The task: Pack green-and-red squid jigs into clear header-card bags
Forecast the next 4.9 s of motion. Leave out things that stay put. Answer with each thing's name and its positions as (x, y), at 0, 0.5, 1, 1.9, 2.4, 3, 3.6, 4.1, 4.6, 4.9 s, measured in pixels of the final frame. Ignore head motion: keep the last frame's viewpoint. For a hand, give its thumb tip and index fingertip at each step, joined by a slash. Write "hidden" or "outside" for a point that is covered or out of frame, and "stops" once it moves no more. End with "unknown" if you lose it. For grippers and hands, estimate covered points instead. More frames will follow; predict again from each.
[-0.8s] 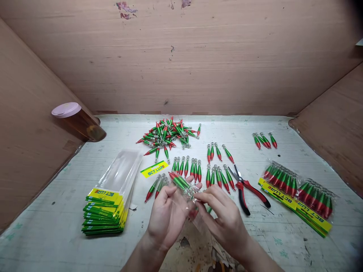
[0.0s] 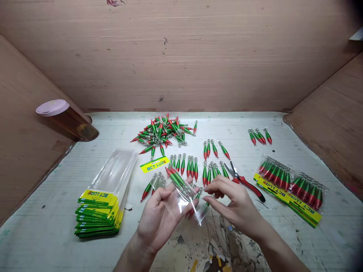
clear bag with yellow header card: (176, 187) (173, 185) (171, 193) (177, 195) (176, 192) (174, 191) (170, 191) (172, 191) (174, 190) (176, 192)
green-and-red squid jig: (180, 179) (181, 179) (180, 180) (184, 185) (182, 182) (178, 180) (171, 180) (175, 178) (178, 178) (182, 179)
green-and-red squid jig: (178, 183) (179, 183) (178, 187) (182, 190) (180, 187) (176, 184) (170, 184) (173, 182) (176, 183) (180, 183)
green-and-red squid jig: (202, 209) (202, 209) (202, 209) (202, 209) (202, 209) (202, 209) (209, 209) (214, 202) (198, 206) (185, 197)
left hand: (173, 190)/(181, 183) (176, 192)/(188, 174) (172, 179)/(176, 169) (167, 177)/(176, 170) (169, 177)/(176, 171) (163, 179)/(167, 176) (158, 180)/(162, 174) (160, 179)/(160, 179) (164, 178)/(168, 175) (169, 177)/(177, 167)
right hand: (209, 193)/(206, 194) (198, 197)/(194, 204) (201, 197)/(191, 195) (200, 209)/(202, 213) (200, 202)/(197, 203) (215, 193)/(214, 193) (225, 206)/(222, 208) (243, 215)/(238, 211) (218, 215)/(214, 215) (202, 209)/(197, 208)

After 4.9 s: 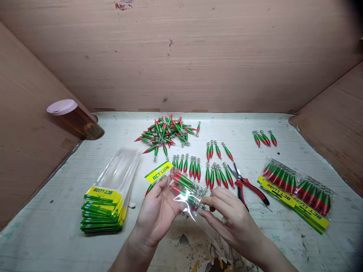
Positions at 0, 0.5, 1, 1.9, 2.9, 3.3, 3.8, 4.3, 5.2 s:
clear bag with yellow header card: (179, 191) (179, 192) (179, 192) (175, 192) (170, 187) (172, 187) (173, 188) stops
green-and-red squid jig: (184, 178) (185, 179) (183, 180) (177, 180) (172, 174) (175, 173) (177, 175) (179, 176) (180, 176)
green-and-red squid jig: (183, 183) (184, 184) (181, 184) (175, 184) (170, 177) (173, 178) (175, 179) stops
green-and-red squid jig: (188, 196) (183, 190) (179, 188) (172, 188) (168, 181) (171, 181) (173, 184) stops
green-and-red squid jig: (228, 152) (228, 152) (228, 152) (228, 149) (231, 195) (196, 201) (181, 198) (181, 201) (177, 195)
left hand: (172, 176)/(180, 167) (173, 179)/(181, 173) (168, 180)/(175, 173) (164, 181)/(171, 174) (159, 176)/(165, 164) (162, 176)/(169, 165) (164, 177)/(172, 167) (166, 177)/(173, 170) (166, 177)/(175, 171)
right hand: (204, 209)/(200, 207) (198, 205)/(191, 192) (220, 199)/(210, 195) (220, 139)/(222, 137) (242, 203)/(249, 193) (211, 208)/(216, 202) (192, 208)/(196, 203) (192, 218)/(191, 203) (198, 206)/(191, 203)

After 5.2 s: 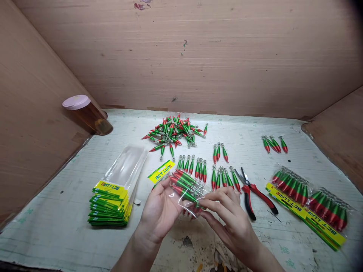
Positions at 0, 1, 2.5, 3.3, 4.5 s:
green-and-red squid jig: (186, 196) (186, 191) (179, 187) (182, 187) (184, 189)
green-and-red squid jig: (225, 153) (225, 153) (200, 208) (197, 205) (184, 199)
right hand: (206, 208)/(200, 205) (225, 166)/(221, 165) (210, 219)/(207, 205) (214, 224)/(204, 208) (206, 217)/(200, 215)

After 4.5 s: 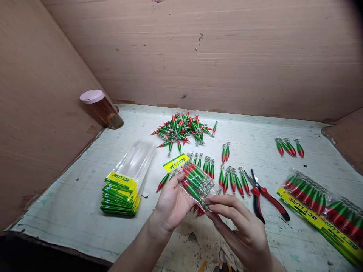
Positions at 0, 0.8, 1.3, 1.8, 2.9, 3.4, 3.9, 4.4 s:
clear bag with yellow header card: (194, 182) (196, 181) (199, 186) (221, 183) (200, 183) stops
green-and-red squid jig: (200, 172) (204, 172) (208, 179) hidden hidden hidden hidden hidden
green-and-red squid jig: (197, 176) (200, 176) (204, 181) hidden hidden hidden hidden hidden
green-and-red squid jig: (195, 195) (193, 191) (191, 187) hidden hidden hidden hidden hidden
left hand: (187, 171)/(198, 165) (191, 173)/(199, 165) (195, 179)/(206, 173) (209, 174)/(202, 153) (193, 217)/(200, 218) (195, 216)/(195, 217) (199, 221)/(199, 222) (193, 213)/(195, 213)
right hand: (215, 214)/(210, 212) (214, 208)/(210, 206) (222, 235)/(218, 215) (230, 160)/(225, 162) (197, 216)/(196, 223) (196, 218)/(197, 221) (215, 213)/(219, 219) (252, 222)/(240, 208)

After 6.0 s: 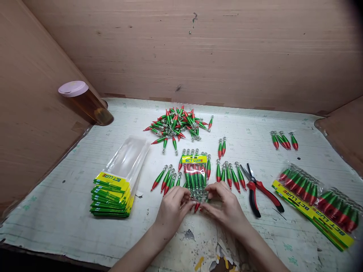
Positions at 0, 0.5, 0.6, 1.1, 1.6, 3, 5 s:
clear bag with yellow header card: (195, 178) (195, 175) (194, 174) (193, 173) (193, 173) (208, 183) (312, 203)
bunch of packed squid jig bags: (314, 202) (314, 202) (314, 202) (314, 202) (314, 202) (314, 202) outside
left hand: (191, 197)/(190, 200) (189, 194)/(191, 202) (189, 195)/(191, 201) (186, 189)/(186, 190) (181, 182)/(183, 186) (213, 190)/(204, 177) (347, 237)/(328, 214)
right hand: (203, 199)/(206, 195) (201, 193)/(201, 201) (201, 193)/(202, 201) (204, 185)/(205, 192) (205, 182)/(206, 191) (228, 190)/(224, 186) outside

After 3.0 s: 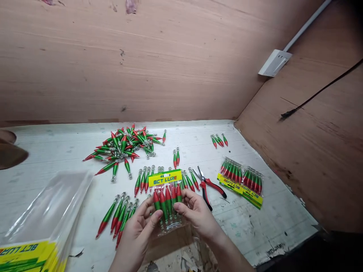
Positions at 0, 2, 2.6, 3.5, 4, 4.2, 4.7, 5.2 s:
clear bag with yellow header card: (167, 199) (243, 184) (243, 188) stops
green-and-red squid jig: (108, 216) (108, 216) (108, 216) (108, 216) (100, 212) (114, 228) (148, 235) (152, 227)
bunch of packed squid jig bags: (240, 181) (263, 176) (250, 179) stops
left hand: (162, 208)/(159, 196) (256, 202)/(248, 190) (211, 206)/(207, 212) (104, 212)/(108, 208) (104, 214)/(104, 213) (115, 218)/(121, 216) (148, 227)/(148, 223) (153, 221)/(152, 219)
right hand: (174, 202)/(174, 199) (279, 165)/(264, 162) (242, 174)/(230, 178) (198, 188)/(197, 187) (194, 199)/(195, 200) (180, 208)/(180, 212) (158, 219)/(159, 223) (147, 239)/(158, 231)

